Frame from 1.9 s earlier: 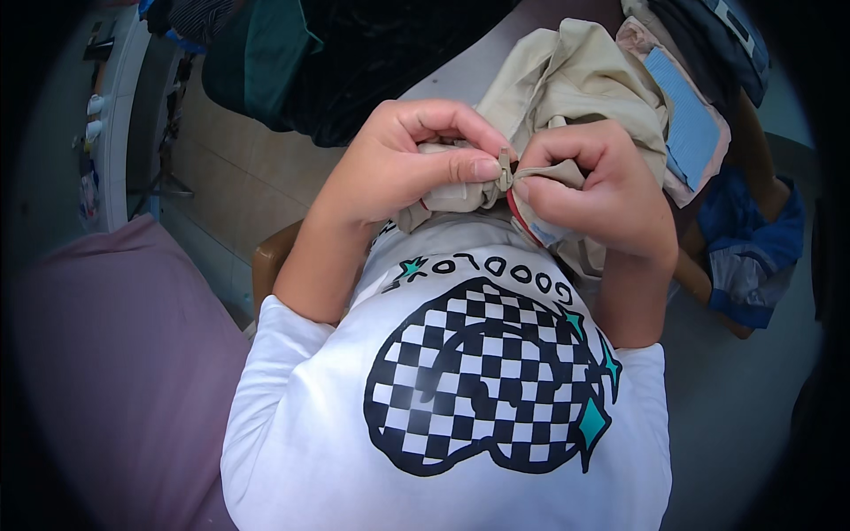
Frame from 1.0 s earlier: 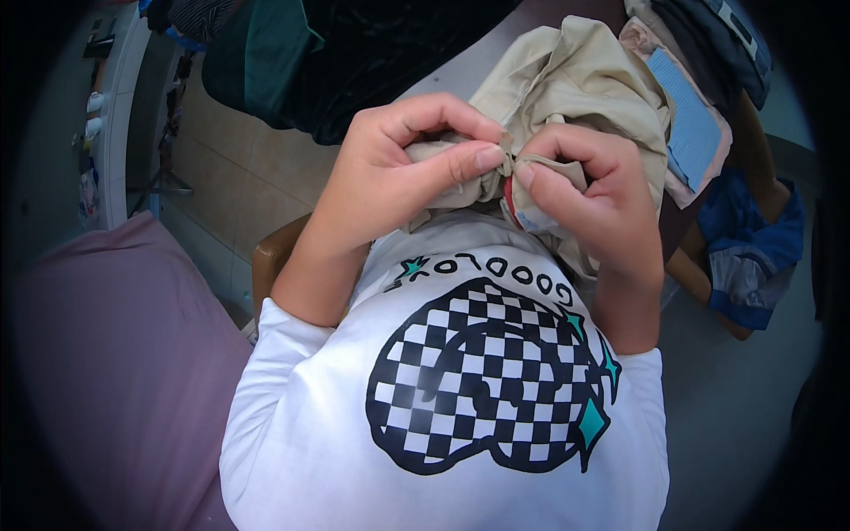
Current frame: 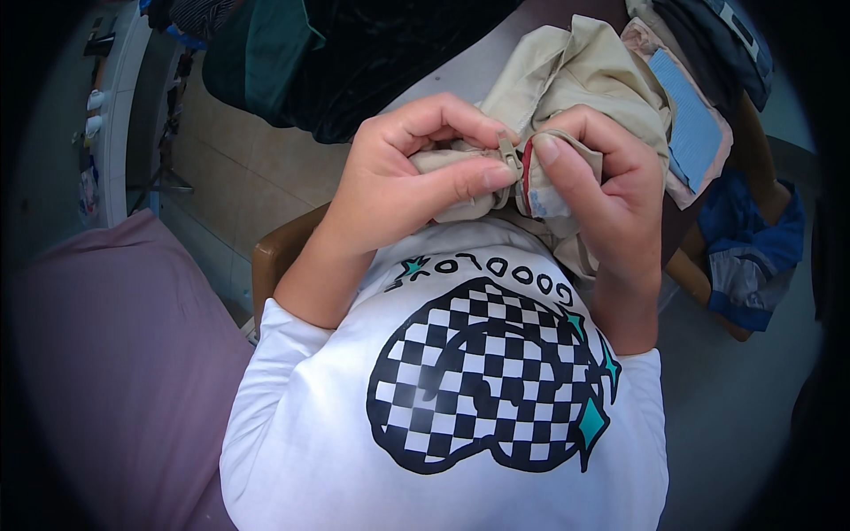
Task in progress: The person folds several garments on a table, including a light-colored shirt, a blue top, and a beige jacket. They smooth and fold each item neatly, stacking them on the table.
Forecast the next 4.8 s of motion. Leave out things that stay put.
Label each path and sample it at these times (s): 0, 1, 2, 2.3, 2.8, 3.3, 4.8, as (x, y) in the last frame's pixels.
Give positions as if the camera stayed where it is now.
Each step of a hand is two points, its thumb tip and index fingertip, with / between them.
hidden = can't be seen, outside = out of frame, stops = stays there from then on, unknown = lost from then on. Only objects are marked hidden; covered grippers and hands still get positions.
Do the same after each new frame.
beige zip jacket with red trim: (571, 93) (570, 93) (600, 89) (595, 91) (602, 93) (597, 84) (577, 103)
left hand: (499, 186)/(497, 140) (501, 175)/(498, 138) (482, 131)/(491, 120) (486, 130)/(492, 120) (489, 129)/(488, 126) (484, 60)/(484, 61) (488, 66)/(479, 78)
right hand: (539, 147)/(538, 162) (527, 164)/(520, 156) (512, 124)/(509, 117) (513, 124)/(515, 118) (502, 112)/(506, 99) (513, 110)/(519, 78) (488, 84)/(487, 74)

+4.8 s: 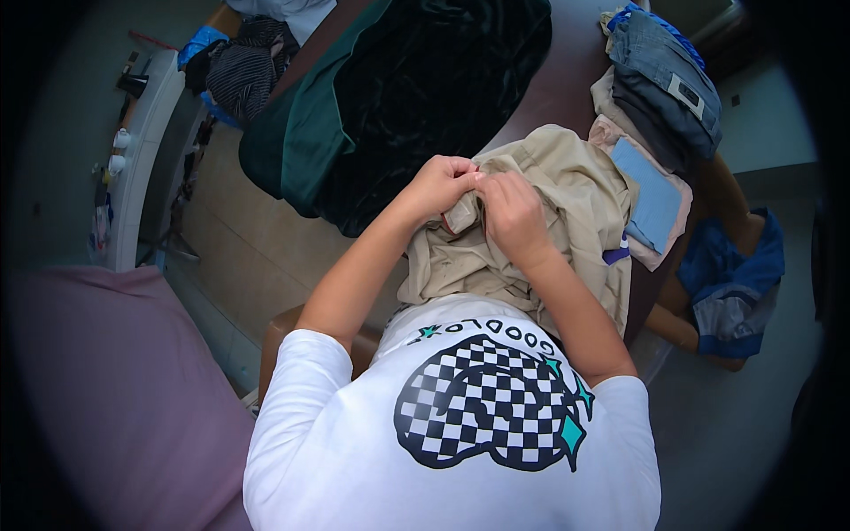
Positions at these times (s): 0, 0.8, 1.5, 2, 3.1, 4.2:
beige zip jacket with red trim: (551, 202) (557, 210) (528, 238) (522, 239) (512, 244) (507, 247)
left hand: (484, 177)/(478, 188) (486, 207)/(491, 194) (488, 205)/(495, 194) (482, 195)/(486, 188) (491, 209)/(494, 209) (484, 184)/(483, 184)
right hand: (485, 194)/(485, 186) (492, 199)/(495, 195) (504, 195)/(506, 189) (498, 193)/(500, 188) (494, 178)/(504, 158) (500, 199)/(497, 193)

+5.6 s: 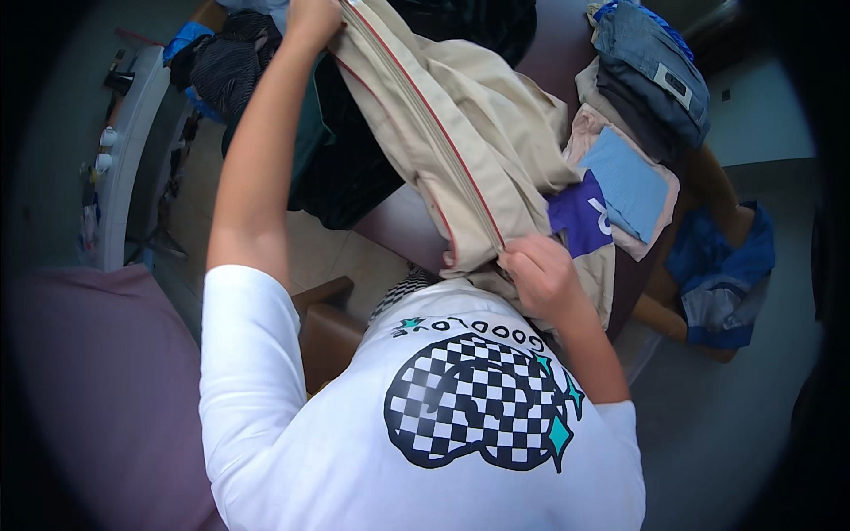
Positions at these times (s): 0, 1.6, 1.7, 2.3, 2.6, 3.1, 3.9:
beige zip jacket with red trim: (471, 139) (483, 168) (486, 172) (497, 201) (491, 195) (495, 196) (488, 185)
left hand: outside (444, 248)/(428, 222) (453, 260)/(435, 231) (419, 309)/(412, 312) (482, 317)/(461, 292) (431, 302)/(429, 297) (489, 265)/(486, 270)
right hand: (512, 267)/(512, 261) (544, 258)/(554, 244) (532, 271)/(543, 253) (621, 254)/(618, 253) (590, 261)/(593, 251) (609, 256)/(607, 259) (571, 281)/(581, 258)

